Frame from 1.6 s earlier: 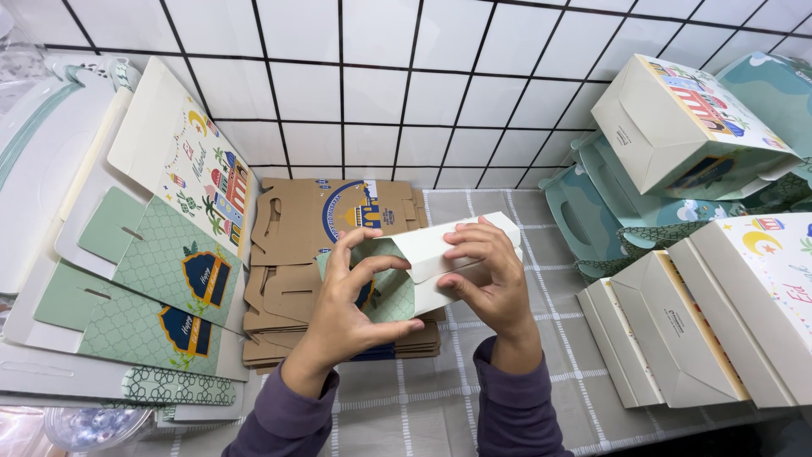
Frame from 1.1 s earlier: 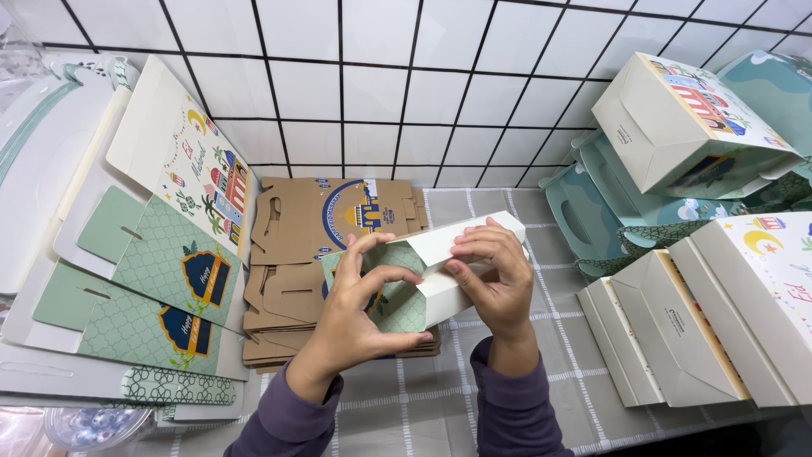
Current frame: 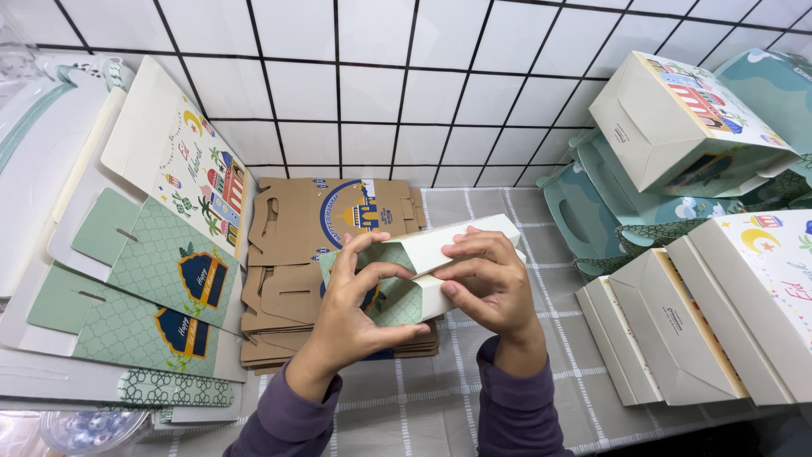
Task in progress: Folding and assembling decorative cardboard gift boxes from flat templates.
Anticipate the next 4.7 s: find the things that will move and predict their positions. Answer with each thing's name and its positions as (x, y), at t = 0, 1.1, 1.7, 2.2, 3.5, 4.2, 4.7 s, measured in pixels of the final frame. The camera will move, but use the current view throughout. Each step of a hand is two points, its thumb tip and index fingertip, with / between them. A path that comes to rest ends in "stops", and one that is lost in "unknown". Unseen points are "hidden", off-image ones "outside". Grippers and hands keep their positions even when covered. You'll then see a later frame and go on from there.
small cream Eid Mubarak gift box with green sides: (419, 273) (406, 263) (373, 268) (372, 268) (377, 275) (368, 269) (370, 269)
left hand: (431, 328)/(409, 276) (360, 285)/(362, 236) (280, 259)/(288, 214) (278, 258)/(288, 209) (288, 247)/(298, 218) (268, 239)/(283, 214) (279, 239)/(291, 214)
right hand: (443, 284)/(440, 276) (430, 278)/(473, 220) (417, 343)/(483, 212) (410, 330)/(444, 260) (463, 269)/(466, 259) (427, 267)/(432, 229) (405, 307)/(429, 236)

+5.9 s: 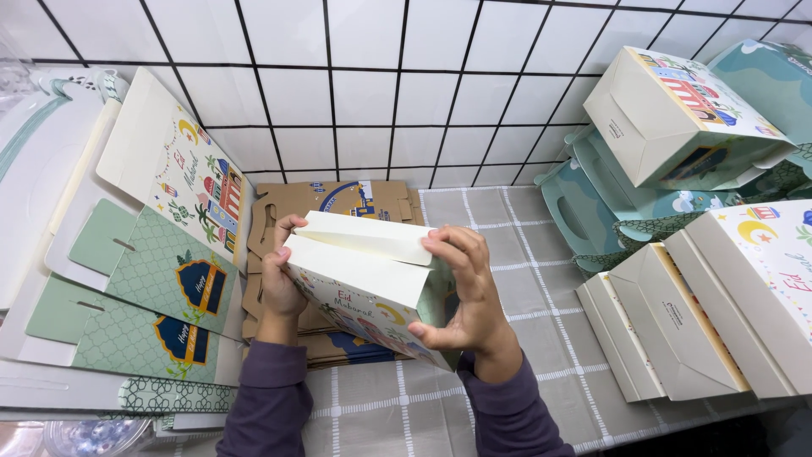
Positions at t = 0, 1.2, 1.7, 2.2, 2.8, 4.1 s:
small cream Eid Mubarak gift box with green sides: (370, 284) (367, 288) (370, 288) (375, 255) (381, 254) (412, 265)
left hand: (284, 247)/(300, 220) (285, 251)/(301, 229) (287, 245)/(302, 225) (311, 244)/(305, 224) (309, 242)/(312, 220) (380, 273)/(357, 235)
right hand: (403, 332)/(423, 246) (389, 356)/(405, 268) (398, 340)/(416, 266) (427, 250)/(434, 213) (434, 244)/(443, 207) (416, 282)/(424, 234)

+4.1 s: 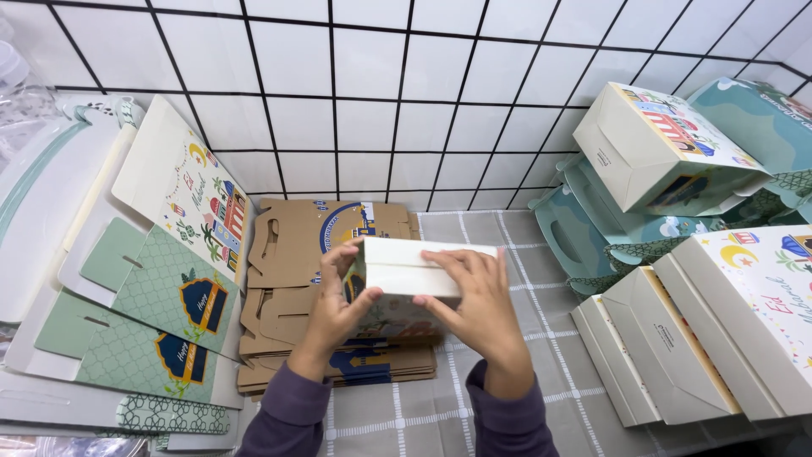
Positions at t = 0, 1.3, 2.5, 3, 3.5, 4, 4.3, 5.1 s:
small cream Eid Mubarak gift box with green sides: (412, 284) (386, 284) (366, 279) (379, 293) (382, 291) (367, 261) (381, 261) (379, 262)
left hand: (382, 291)/(360, 254) (317, 256)/(324, 251) (293, 252)/(295, 258) (316, 258)/(316, 254) (316, 257)/(317, 251) (289, 253)/(290, 248) (320, 257)/(309, 234) (331, 261)/(314, 235)
right hand: (417, 300)/(425, 254) (504, 244)/(494, 231) (434, 261)/(425, 245) (444, 259)/(442, 263) (450, 259)/(448, 261) (466, 248)/(442, 234) (430, 245)/(451, 222) (421, 251)/(432, 222)

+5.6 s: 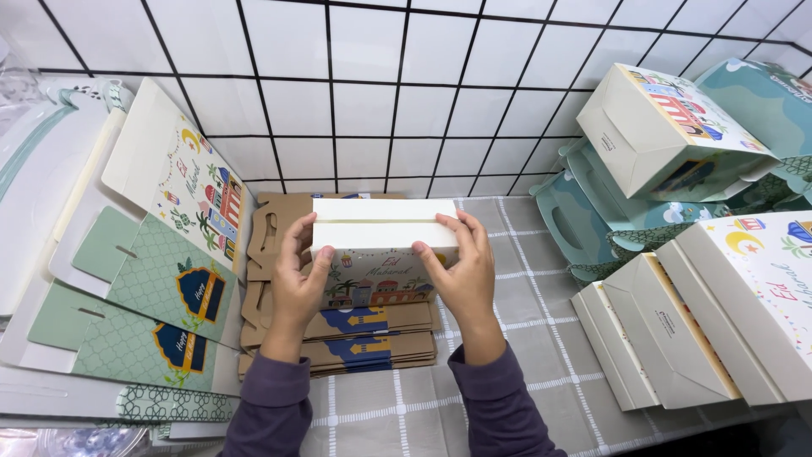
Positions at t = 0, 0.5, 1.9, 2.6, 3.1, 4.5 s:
small cream Eid Mubarak gift box with green sides: (382, 250) (413, 232) (519, 240) (502, 233) (511, 229) (493, 238)
left hand: (332, 248)/(316, 217) (338, 278)/(349, 244) (370, 281)/(355, 255) stops
right hand: (414, 247)/(440, 219) (433, 260)/(436, 227) (466, 238)/(472, 222) (467, 254)/(490, 228) (473, 244)/(501, 226) (516, 284)/(498, 254)

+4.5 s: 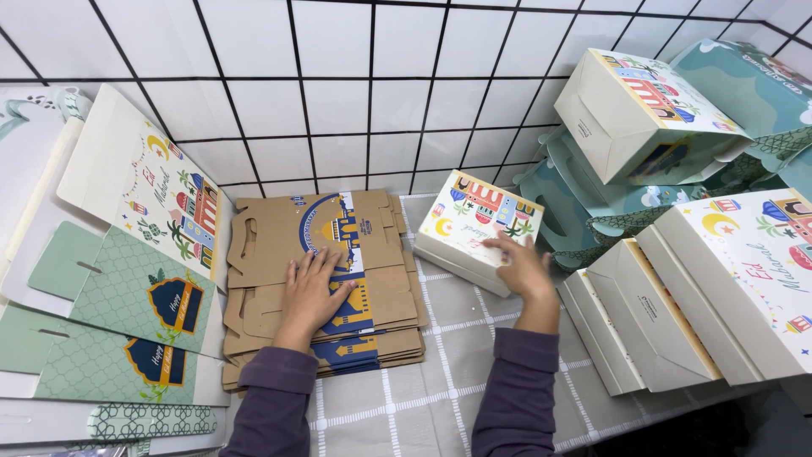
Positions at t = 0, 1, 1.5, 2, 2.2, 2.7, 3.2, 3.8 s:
small cream Eid Mubarak gift box with green sides: (478, 231) (481, 231) (490, 221) (493, 215) (493, 219) (497, 220) (497, 217) (492, 209)
right hand: (503, 276)/(485, 247) (480, 276)/(462, 245) (538, 262)/(513, 246) (456, 252)/(482, 217) (460, 259)/(481, 225) (471, 260)/(492, 225) (468, 257)/(494, 218) (463, 251)/(510, 209)

